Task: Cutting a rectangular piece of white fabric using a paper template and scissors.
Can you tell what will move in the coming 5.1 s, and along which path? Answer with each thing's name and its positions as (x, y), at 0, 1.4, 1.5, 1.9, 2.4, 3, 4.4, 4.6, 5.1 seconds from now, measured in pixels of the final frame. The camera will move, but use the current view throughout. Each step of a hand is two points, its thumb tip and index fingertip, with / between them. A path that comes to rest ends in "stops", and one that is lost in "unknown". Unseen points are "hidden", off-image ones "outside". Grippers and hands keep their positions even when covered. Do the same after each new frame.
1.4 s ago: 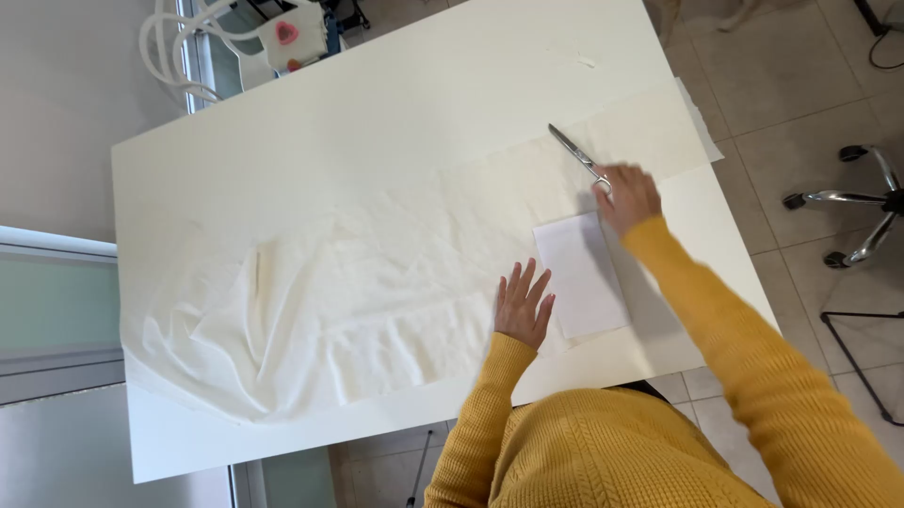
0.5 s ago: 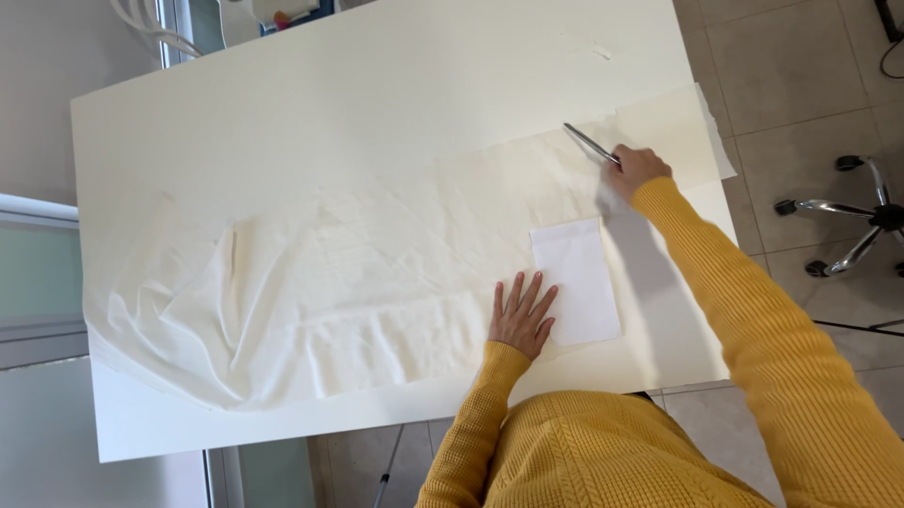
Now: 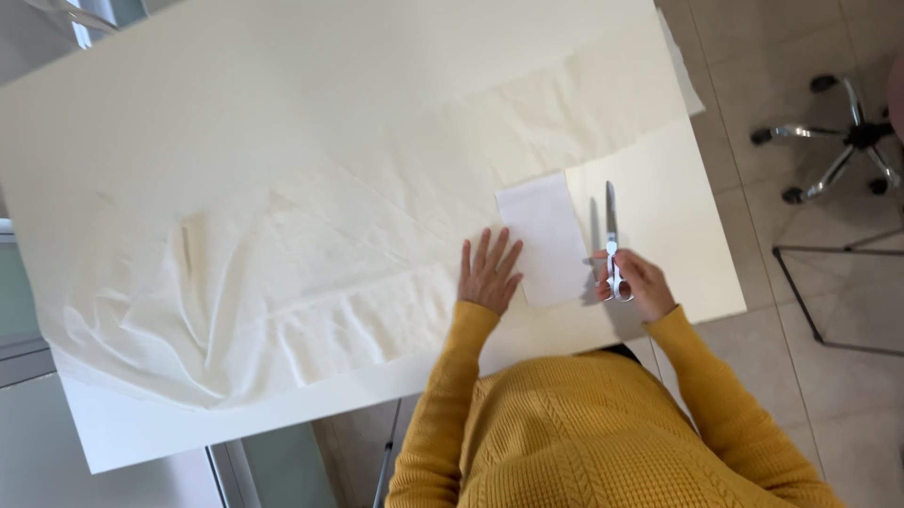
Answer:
metal scissors: (612, 247) (537, 341) (535, 340) (536, 340) (533, 330) (530, 318) (518, 282) (514, 269) (515, 257)
left hand: (521, 276)/(519, 241) (500, 339)/(499, 319) (499, 338)/(497, 319) (501, 340)/(500, 317) (501, 343)/(501, 321) (502, 346)/(503, 329) stops
right hand: (619, 257)/(599, 258) (526, 372)/(539, 378) (524, 374)/(538, 381) (524, 373)/(540, 380) (521, 364)/(535, 370) (518, 345)/(528, 350) (506, 307)/(519, 315) (502, 294)/(516, 303) (503, 282)/(517, 292)

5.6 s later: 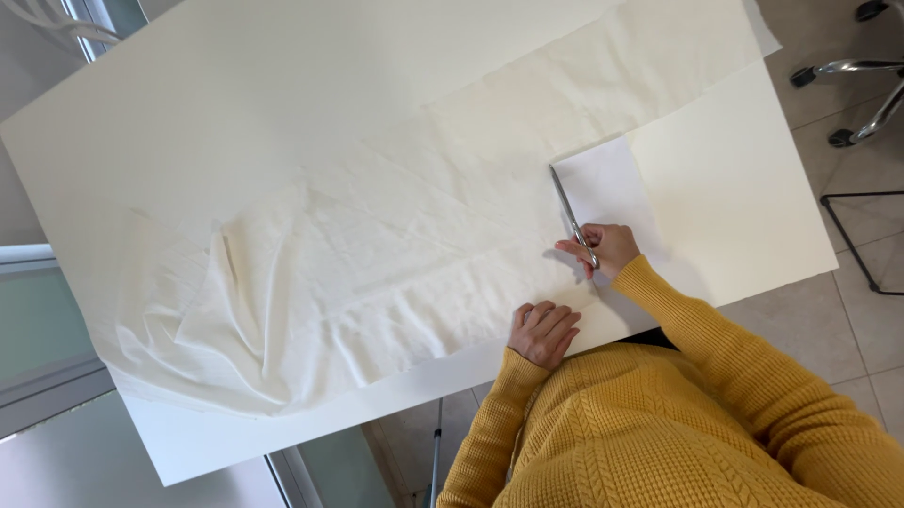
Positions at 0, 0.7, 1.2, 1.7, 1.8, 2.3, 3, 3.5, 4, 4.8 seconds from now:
metal scissors: (573, 220) (613, 232) (711, 139) (693, 109) (692, 107) (693, 113) (675, 114) (652, 118) (637, 122) (750, 151)
white rectangular paper template: (609, 202) (609, 202) (609, 202) (609, 202) (609, 202) (609, 202) (609, 202) (609, 202) (609, 202) (635, 218)
left hand: (573, 329)/(574, 314) (581, 295)/(574, 268) (638, 204)/(600, 171) (657, 187)/(610, 159) (658, 185)/(609, 158) (661, 184)/(610, 159) (664, 179)/(611, 154) (664, 178)/(611, 153) (664, 177)/(611, 151) (623, 215)/(603, 185)
right hand: (559, 247)/(575, 256) (618, 257)/(615, 257) (737, 165)/(756, 150) (737, 131)/(738, 102) (733, 131)/(732, 103) (734, 136)/(734, 110) (715, 135)/(722, 112) (689, 139)/(696, 115) (672, 141)/(678, 119) (751, 190)/(752, 183)

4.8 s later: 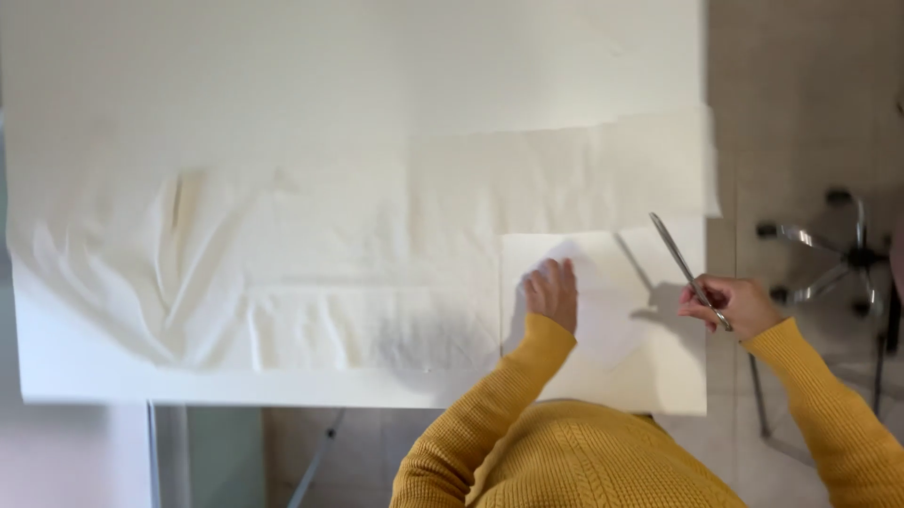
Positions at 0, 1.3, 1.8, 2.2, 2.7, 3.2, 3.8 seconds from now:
metal scissors: (691, 277) (608, 331) (601, 334) (601, 328) (603, 325) (631, 321) (797, 238)
white rectangular paper template: (579, 299) (556, 251) (547, 265) stops
small rectangular piece of white fabric: (579, 302) (579, 252) (579, 268) (579, 268) (579, 268) (579, 268) hidden
left hand: (571, 292)/(562, 259) (573, 279)/(593, 247) (571, 284)/(591, 252) (568, 295)/(589, 262) (569, 302)/(588, 269) (566, 297)/(585, 264) (701, 205)/(713, 179)
right hand: (681, 310)/(684, 303) (587, 351)/(595, 362) (581, 356)/(591, 366) (577, 350)/(588, 360) (578, 346)/(589, 356) (606, 340)/(607, 344) (774, 258)/(774, 259)

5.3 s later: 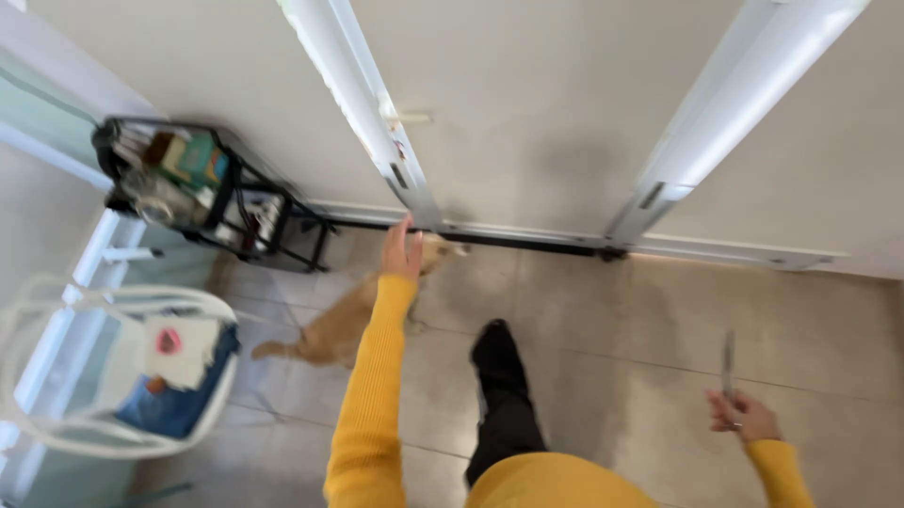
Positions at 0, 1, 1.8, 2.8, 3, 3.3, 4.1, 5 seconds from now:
metal scissors: (727, 378) (686, 389) (621, 447) (575, 410) (576, 405) (586, 432) outside (782, 442)
white door with lever handle: (530, 106) (420, 24) (358, 134) (257, 173) (255, 162) (236, 143) (379, 46) outside
left hand: (420, 233)/(410, 215) (396, 127)/(388, 125) (353, 219)/(352, 224) (324, 290)/(328, 295) (321, 285)/(327, 290) (307, 280)/(311, 288) (321, 268)/(326, 261) unknown
right hand: (712, 391)/(712, 404) (663, 380)/(669, 400) (599, 445)/(610, 465) (557, 408)/(562, 426) (556, 410)/(562, 426) (566, 430)/(570, 447) outside (753, 435)/(748, 451)

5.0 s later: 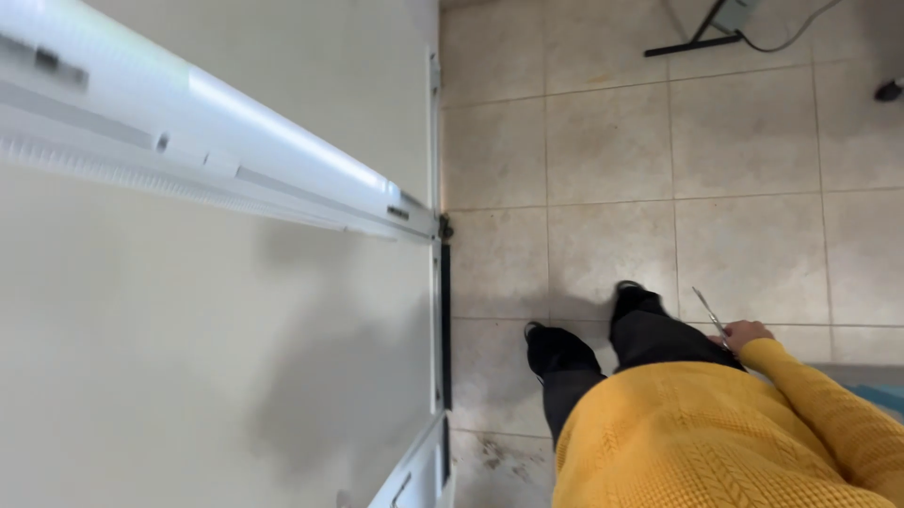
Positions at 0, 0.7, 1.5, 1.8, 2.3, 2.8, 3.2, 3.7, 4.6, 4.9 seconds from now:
metal scissors: (713, 316) outside (892, 421) outside outside outside outside outside outside outside
white rectangular paper template: hidden hidden (837, 507) (837, 507) (837, 507) (837, 507) (837, 507) outside outside outside
right hand: (710, 339)/(731, 341) outside outside/(903, 412) outside outside outside outside outside outside outside

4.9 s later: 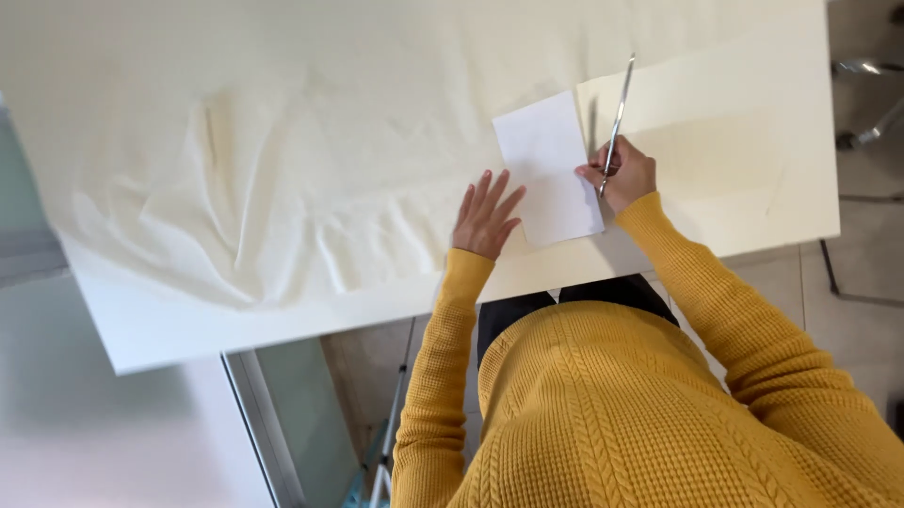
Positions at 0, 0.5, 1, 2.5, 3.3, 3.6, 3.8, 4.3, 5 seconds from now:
metal scissors: (616, 127) (624, 136) (610, 140) (593, 310) (580, 275) (580, 278) (580, 277) (580, 268) (577, 252)
white rectangular paper template: (548, 168) (551, 180) (553, 178) (606, 148) stops
left hand: (516, 219)/(517, 187) (526, 223)/(533, 190) (532, 219)/(537, 186) (530, 234)/(541, 208) (531, 252)/(543, 230) stops
right hand: (580, 169)/(603, 167) (586, 178)/(610, 176) (593, 179)/(616, 174) (585, 331)/(593, 334) (566, 304)/(575, 307) (565, 308)/(575, 309) (565, 305)/(575, 307) (564, 299)/(573, 305) (561, 279)/(570, 285)

